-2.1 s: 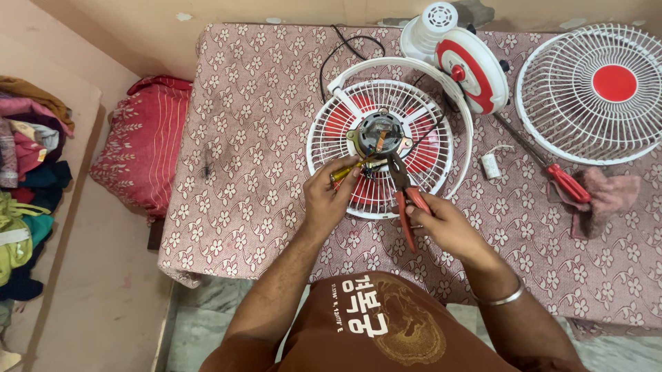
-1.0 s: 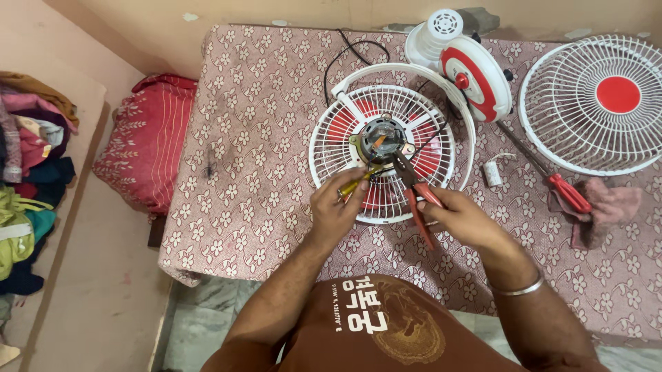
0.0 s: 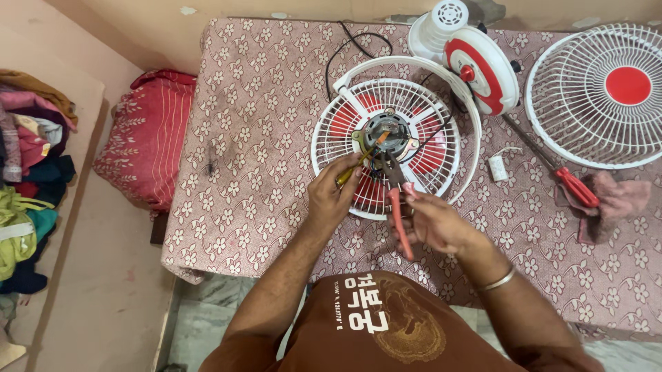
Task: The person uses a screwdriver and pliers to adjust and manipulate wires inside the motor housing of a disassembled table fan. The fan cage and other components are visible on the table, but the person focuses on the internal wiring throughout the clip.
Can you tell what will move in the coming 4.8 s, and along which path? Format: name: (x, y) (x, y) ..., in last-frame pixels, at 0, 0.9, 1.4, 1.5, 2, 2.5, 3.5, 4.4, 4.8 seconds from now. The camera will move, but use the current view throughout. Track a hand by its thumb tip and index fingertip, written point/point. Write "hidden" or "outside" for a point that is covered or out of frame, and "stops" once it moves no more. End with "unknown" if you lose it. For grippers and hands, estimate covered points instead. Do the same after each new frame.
red-handled pliers: (401, 191) (404, 190) (378, 193) (376, 191) (398, 193) (380, 196) (386, 194) (373, 193) (382, 196)
right hand: (408, 196)/(387, 200) (410, 193)/(392, 199) (383, 196)/(360, 192) (380, 196)/(358, 195) (401, 197)/(384, 205) (384, 201)/(362, 200) (390, 198)/(371, 200) (378, 196)/(356, 197) (383, 203)/(367, 199)

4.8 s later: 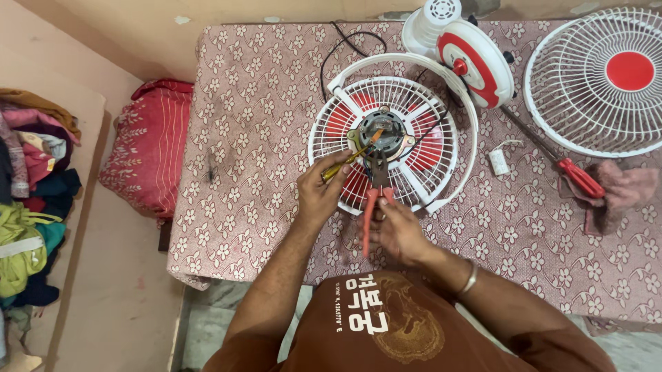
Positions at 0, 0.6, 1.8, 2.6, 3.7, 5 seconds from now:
red-handled pliers: (381, 194) (384, 193) (372, 196) (376, 195) (395, 191) (375, 194)
right hand: (382, 201)/(366, 198) (387, 195)/(364, 199) (376, 198)/(356, 198) (383, 198)/(359, 190) (402, 194)/(386, 201) (377, 195)/(355, 197)

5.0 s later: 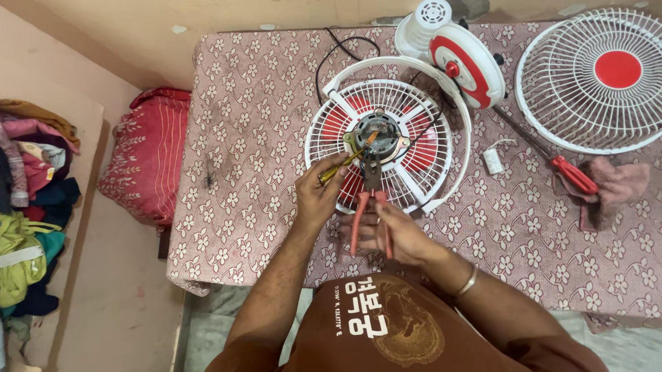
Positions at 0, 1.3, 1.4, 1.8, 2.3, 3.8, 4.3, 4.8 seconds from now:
small yellow screwdriver: (338, 167) (336, 167) (337, 168) (338, 167) (340, 166) (346, 180) (347, 176) (341, 174)
red-handled pliers: (372, 196) (393, 190) (385, 193) (369, 193) (393, 190) (412, 190) (391, 198) (399, 198)
left hand: (343, 169)/(344, 157) (341, 169)/(341, 158) (342, 169)/(343, 158) (343, 169)/(343, 157) (345, 169)/(346, 157) (353, 182)/(353, 169) (355, 180)/(353, 166) (348, 177)/(347, 165)
right hand: (374, 198)/(353, 200) (397, 186)/(384, 202) (392, 194)/(373, 201) (372, 195)/(355, 192) (399, 185)/(382, 197) (422, 189)/(398, 191) (400, 199)/(378, 196) (409, 195)/(384, 196)

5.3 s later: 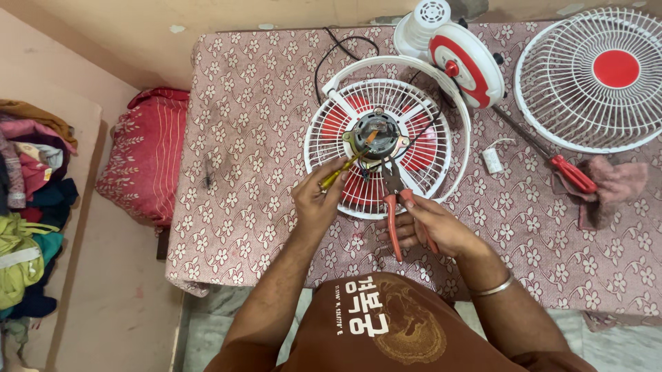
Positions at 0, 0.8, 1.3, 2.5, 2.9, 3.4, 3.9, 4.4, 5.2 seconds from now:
small yellow screwdriver: (338, 173) (347, 168) (345, 167) (336, 166) (348, 163) stops
left hand: (343, 175)/(343, 163) (353, 171)/(354, 158) (349, 171)/(350, 157) (340, 167)/(343, 159) (354, 166)/(357, 154) (356, 168)/(358, 157) (354, 168)/(356, 157) stops

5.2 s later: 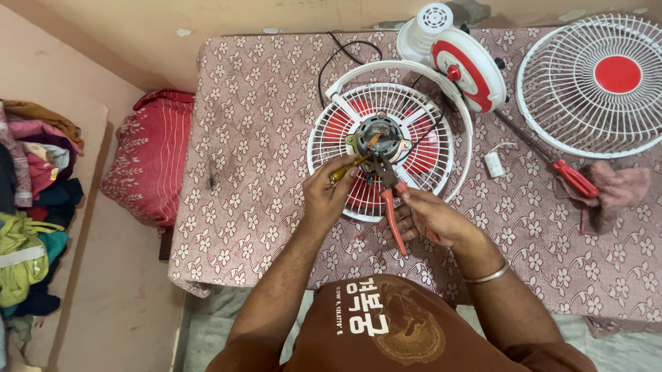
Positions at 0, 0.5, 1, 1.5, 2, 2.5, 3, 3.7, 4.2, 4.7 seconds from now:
red-handled pliers: (394, 192) (406, 186) (407, 182) (405, 184) (408, 181) (404, 182) (421, 155) (414, 174) (414, 175) (424, 144)
right hand: (404, 189)/(383, 197) (422, 198)/(409, 173) (464, 195)/(422, 177) (422, 242)/(421, 185) (433, 222)/(432, 181) (415, 222)/(427, 168) (437, 170)/(433, 131) (435, 198)/(435, 177) (445, 194)/(434, 179) (462, 142)/(442, 128)

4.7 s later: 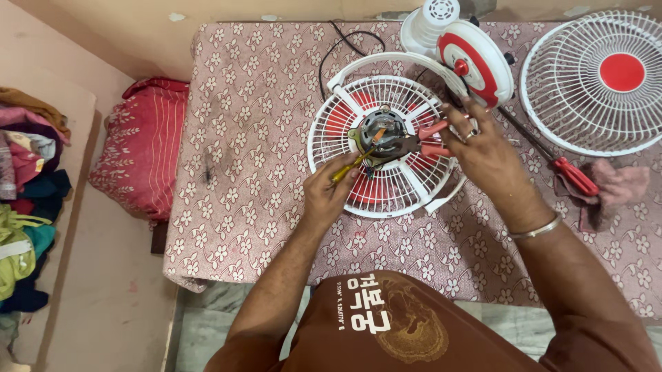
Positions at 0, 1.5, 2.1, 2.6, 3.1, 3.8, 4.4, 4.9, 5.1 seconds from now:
red-handled pliers: (424, 142) (425, 136) (411, 182) (414, 179) (430, 141) (410, 184) (420, 172) (432, 145) (430, 161)
right hand: (462, 140)/(443, 126) (438, 143)/(435, 122) (415, 198)/(427, 188) (410, 193)/(432, 185) (458, 134)/(443, 121) (416, 216)/(431, 198) (416, 181)/(441, 170) (455, 147)/(447, 126) (440, 160)/(452, 134)

